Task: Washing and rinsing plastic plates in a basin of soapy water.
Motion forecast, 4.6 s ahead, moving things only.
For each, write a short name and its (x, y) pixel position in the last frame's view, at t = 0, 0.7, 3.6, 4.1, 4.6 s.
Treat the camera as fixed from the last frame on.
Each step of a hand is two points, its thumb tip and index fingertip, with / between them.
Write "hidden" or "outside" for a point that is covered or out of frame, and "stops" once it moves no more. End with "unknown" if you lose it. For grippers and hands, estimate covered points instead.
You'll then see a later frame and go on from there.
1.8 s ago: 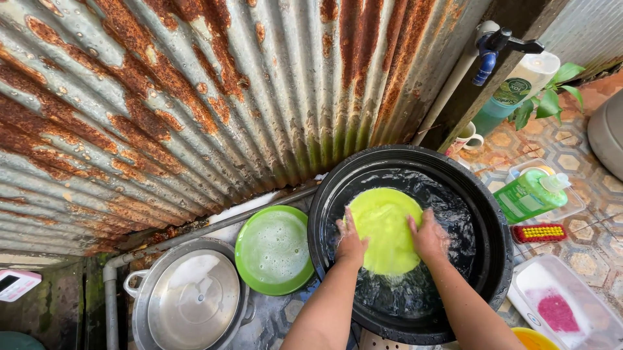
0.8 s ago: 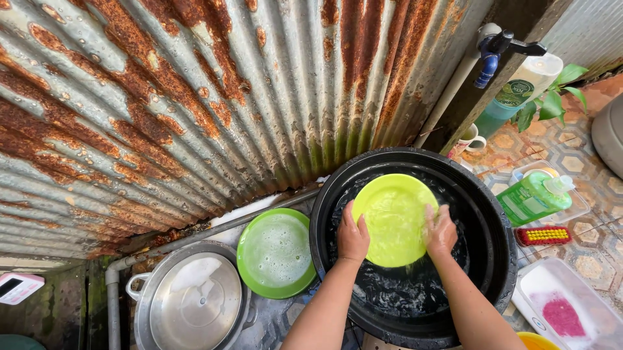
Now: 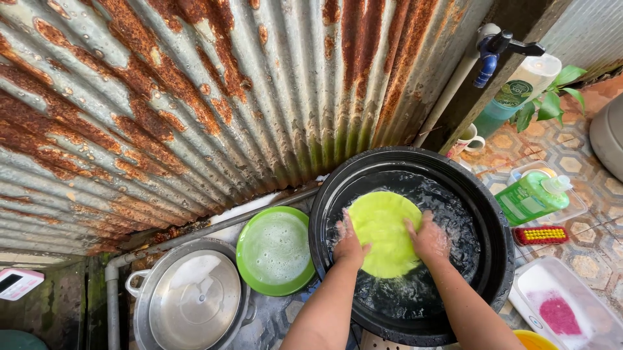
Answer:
lime-yellow plastic plate: (386, 234) (386, 231) (380, 240) (394, 243) (385, 248)
left hand: (370, 245)/(342, 210) (354, 232)/(341, 202) unknown
right hand: (407, 221)/(427, 215) (416, 216)/(426, 216) (407, 227)/(422, 231) (421, 242)/(425, 215) (418, 229)/(426, 232)

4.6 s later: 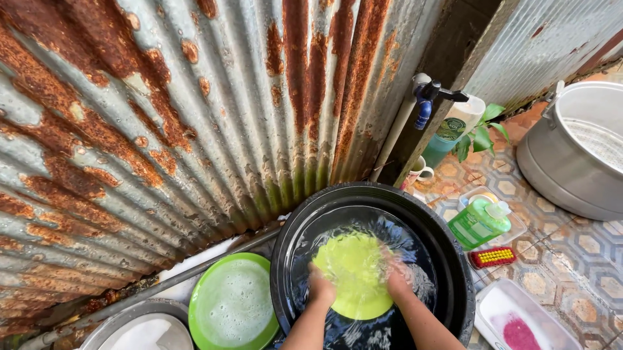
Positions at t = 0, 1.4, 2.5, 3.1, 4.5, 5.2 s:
lime-yellow plastic plate: (355, 275) (351, 281) (354, 275) (357, 290) (360, 287) (356, 256)
left hand: (326, 277)/(310, 262) (327, 281)/(307, 262) (329, 271)/(307, 251) (329, 292)/(312, 275) (318, 271)/(316, 271) (326, 248)/(317, 238)
right hand: (384, 252)/(392, 254) (374, 257)/(376, 234) (373, 252)/(390, 247) (385, 266)/(388, 264) (379, 261)/(392, 253) (378, 241)/(393, 236)

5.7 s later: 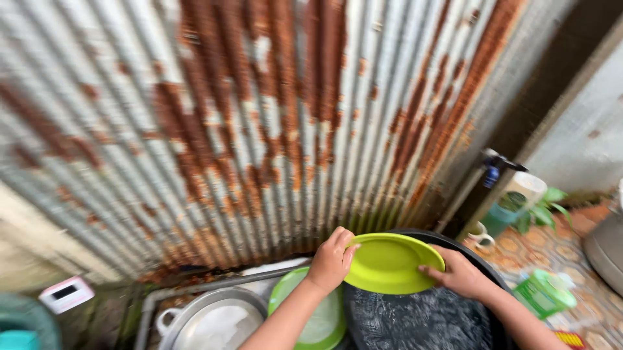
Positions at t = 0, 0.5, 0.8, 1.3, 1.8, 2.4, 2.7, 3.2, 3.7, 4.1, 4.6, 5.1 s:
lime-yellow plastic plate: (391, 262) (137, 330) outside outside outside outside outside hidden hidden hidden hidden hidden
green plastic plate: (311, 313) (311, 313) (311, 313) (311, 313) (311, 313) (311, 313) (311, 313) (299, 304) (301, 304) (297, 303) (292, 282) (300, 277)
left hand: (354, 248)/(351, 241) outside/(100, 317) outside outside outside outside (244, 313)/(237, 300) (277, 306)/(254, 291) (277, 305)/(261, 302) (268, 301)/(255, 297) (282, 276)/(294, 257) (289, 294)/(312, 277)
right hand: (419, 264)/(416, 254) (241, 294)/(200, 275) outside outside outside (219, 346)/(196, 341) (341, 282)/(322, 266) (407, 291)/(407, 282) (417, 294)/(419, 288) (422, 298)/(428, 299) (340, 247)/(318, 253) (423, 300)/(420, 308)

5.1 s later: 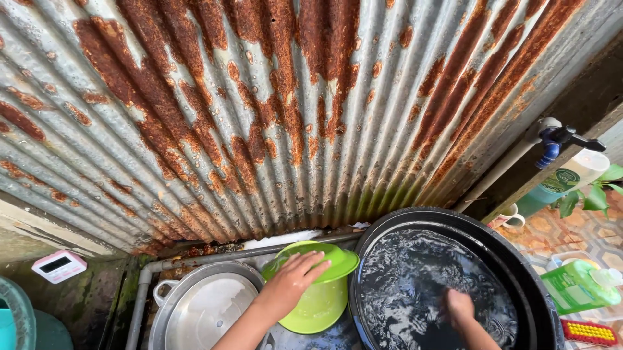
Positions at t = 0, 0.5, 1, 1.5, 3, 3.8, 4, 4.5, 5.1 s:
green plastic plate: (313, 262) (319, 261) (453, 247) (423, 287) (414, 285) (414, 285) (423, 278) (428, 285) (416, 295)
left hand: (301, 277)/(326, 261) (313, 281)/(334, 263) (407, 263)/(431, 234) (383, 282)/(380, 249) (384, 291)/(362, 256) (376, 282)/(367, 249) (379, 271)/(372, 244) (389, 288)/(381, 253) (382, 307)/(374, 269)
right hand: (443, 283)/(439, 290) (375, 237)/(357, 236) (446, 264)/(431, 263) (437, 287)/(451, 292) (428, 280)/(450, 274) (426, 285)/(439, 265) (437, 279)/(452, 257) (433, 283)/(442, 258) (433, 304)/(428, 277)

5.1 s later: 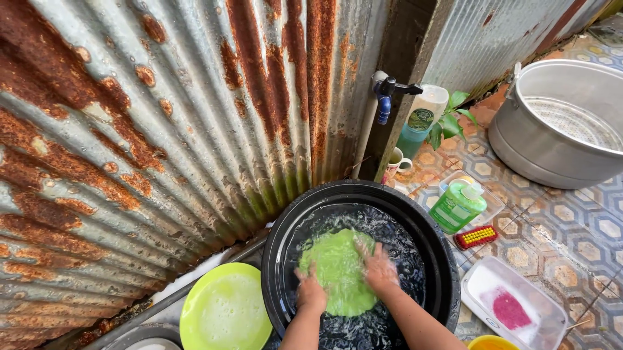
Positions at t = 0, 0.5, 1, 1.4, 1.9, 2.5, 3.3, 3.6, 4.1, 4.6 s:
green plastic plate: (341, 271) (339, 264) (343, 261) (341, 270) (344, 272) (356, 279) (346, 275) (340, 268) (344, 255) (343, 271)
left hand: (328, 289)/(310, 258) (311, 271)/(297, 240) (310, 273)/(298, 242) (324, 280)/(299, 256) (306, 261)/(307, 277) (305, 256)/(312, 275) (306, 264)/(311, 276) (316, 266)/(312, 266) (304, 249)/(314, 254) (302, 261)/(311, 283)
right hand: (370, 265)/(359, 243) (368, 257)/(362, 230) (377, 253)/(367, 224) (353, 260)/(354, 234) (321, 296)/(313, 276) (327, 281)/(325, 254) (360, 259)/(378, 246) (370, 253)/(368, 252) (384, 228)/(363, 234) (371, 243)/(366, 259)

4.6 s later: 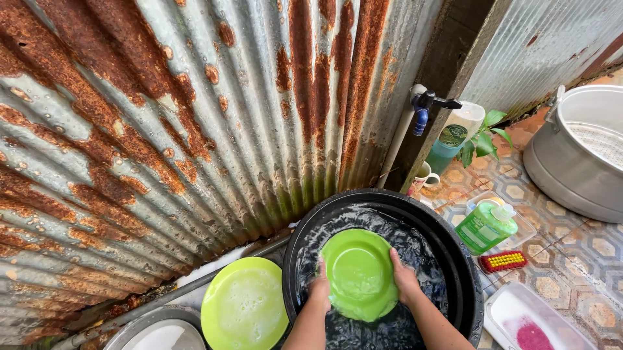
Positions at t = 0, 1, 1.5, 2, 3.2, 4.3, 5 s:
green plastic plate: (360, 274) (361, 260) (361, 265) (358, 278) (360, 261) (361, 275) (359, 259)
left hand: (320, 258)/(326, 282) (315, 246)/(333, 249) (314, 247)/(332, 257) (314, 259)/(322, 276) (313, 245)/(332, 247) (317, 258)/(329, 270) (317, 244)/(330, 248)
right hand: (392, 249)/(384, 265) (400, 241)/(379, 246) (401, 239)/(378, 249) (388, 250)/(382, 266) (404, 236)/(380, 242) (391, 256)/(383, 263) (397, 237)/(381, 242)

